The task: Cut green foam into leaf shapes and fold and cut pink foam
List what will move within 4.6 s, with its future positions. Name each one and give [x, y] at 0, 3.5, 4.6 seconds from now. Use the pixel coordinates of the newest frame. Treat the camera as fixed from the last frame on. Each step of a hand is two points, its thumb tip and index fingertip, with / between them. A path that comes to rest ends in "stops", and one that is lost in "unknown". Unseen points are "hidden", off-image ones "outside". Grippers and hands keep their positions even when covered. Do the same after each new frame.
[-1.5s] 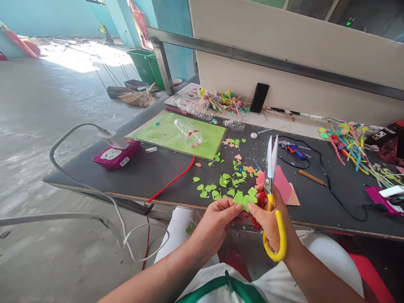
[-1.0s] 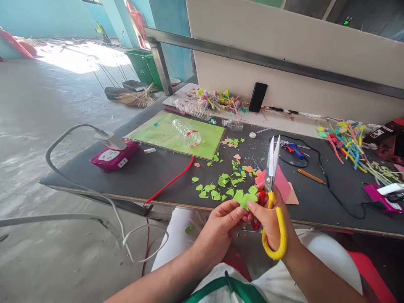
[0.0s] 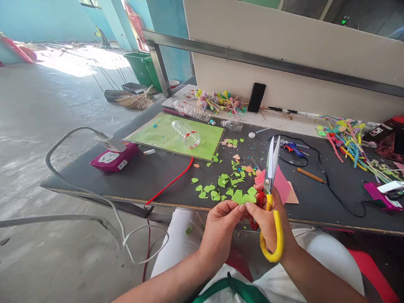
scissors with yellow and red handles: [268, 194] [241, 222] [242, 220]
green foam piece: [244, 197] [209, 190] [210, 191]
left hand: [246, 206]/[243, 212] [209, 192]/[203, 201] [214, 195]/[209, 204]
right hand: [246, 201]/[255, 191] [231, 236]/[238, 230] [234, 230]/[236, 227]

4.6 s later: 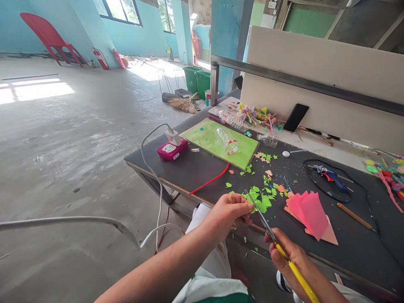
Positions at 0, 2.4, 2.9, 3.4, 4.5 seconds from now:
scissors with yellow and red handles: [274, 239] [273, 237] [272, 237] [275, 231] [307, 218]
green foam piece: [252, 200] [252, 199] [253, 196] [256, 192] [285, 227]
left hand: [257, 205]/[249, 213] [258, 204]/[252, 215] [259, 204]/[254, 214] [262, 198]/[255, 206] [277, 217]/[278, 228]
right hand: [268, 247]/[265, 244] [266, 242]/[262, 239] [263, 239]/[260, 237] [271, 230]/[262, 228] [287, 227]/[292, 214]

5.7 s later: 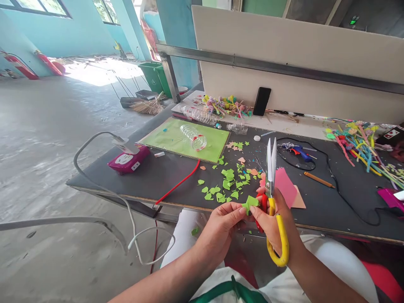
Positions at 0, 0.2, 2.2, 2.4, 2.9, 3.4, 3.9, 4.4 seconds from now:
scissors with yellow and red handles: [270, 196] [270, 197] hidden [239, 231] [239, 231] [265, 192] [258, 202] [262, 199]
green foam piece: [251, 204] [251, 203] [212, 201] [213, 201] [214, 203] [230, 213] [247, 218] [244, 215]
left hand: [246, 209]/[245, 212] [248, 209]/[245, 214] [207, 205]/[201, 210] [208, 205]/[202, 210] [209, 206]/[204, 209] [224, 214]/[217, 215] [242, 225]/[237, 225] [230, 206]/[238, 218]

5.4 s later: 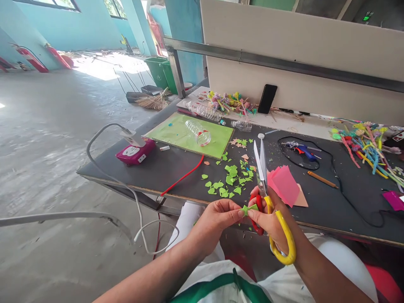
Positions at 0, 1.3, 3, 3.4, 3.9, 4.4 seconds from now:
scissors with yellow and red handles: [264, 195] [245, 220] [242, 218] [242, 218] [243, 218] hidden
green foam piece: [249, 209] [219, 189] [215, 191] [216, 191] [216, 191] [215, 185]
left hand: [246, 211]/[241, 215] [216, 190]/[214, 196] [216, 190]/[211, 196] [218, 190]/[213, 197] [217, 191]/[213, 197] [208, 186]/[205, 192]
right hand: [245, 207]/[252, 195] [244, 230]/[235, 225] [240, 225]/[233, 220] [241, 224]/[234, 226] [239, 226]/[235, 223] unknown

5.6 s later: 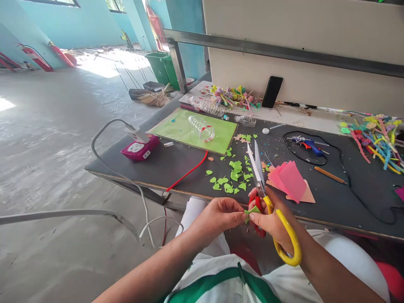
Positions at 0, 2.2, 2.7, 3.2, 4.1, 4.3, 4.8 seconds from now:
scissors with yellow and red handles: [263, 196] [251, 219] [248, 218] [249, 219] [248, 219] [248, 217] [245, 219]
green foam piece: [252, 211] [225, 191] [224, 190] [225, 190] [224, 191] [222, 189] [221, 190]
left hand: [250, 215]/[244, 219] [220, 194]/[217, 200] [220, 192]/[217, 199] [222, 195]/[218, 201] [221, 195]/[217, 201] [219, 193]/[216, 201] [218, 193]/[213, 201]
right hand: [246, 214]/[251, 198] [249, 232]/[239, 220] [248, 229]/[238, 221] [247, 231]/[239, 218] [244, 225]/[236, 214] [243, 225]/[237, 214] [241, 225]/[233, 215]

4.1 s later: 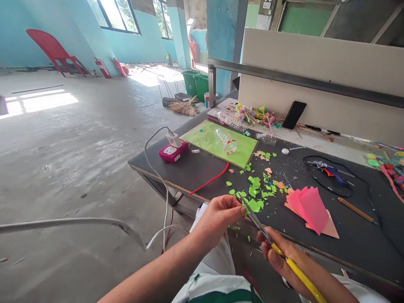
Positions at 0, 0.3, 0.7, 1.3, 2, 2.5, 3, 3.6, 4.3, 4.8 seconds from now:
scissors with yellow and red handles: [269, 239] [267, 237] [265, 239] [264, 235] [264, 234] [265, 233] [275, 225] [287, 216] stops
green foam piece: [250, 205] [248, 203] [247, 204] [246, 204] [246, 204] [248, 203] [254, 197] [268, 234] stops
left hand: [247, 209]/[242, 215] [246, 207]/[241, 214] [244, 207]/[238, 214] [246, 205]/[244, 213] [246, 204]/[245, 212] [248, 202]/[246, 209] [254, 198]/[251, 204] [272, 234]/[263, 235] [274, 234]/[267, 237] [273, 234]/[267, 238]
right hand: [267, 245]/[254, 232] [264, 244]/[255, 232] [263, 243]/[251, 232] [263, 240]/[251, 229] [259, 238]/[252, 236] [258, 235]/[255, 242] unknown

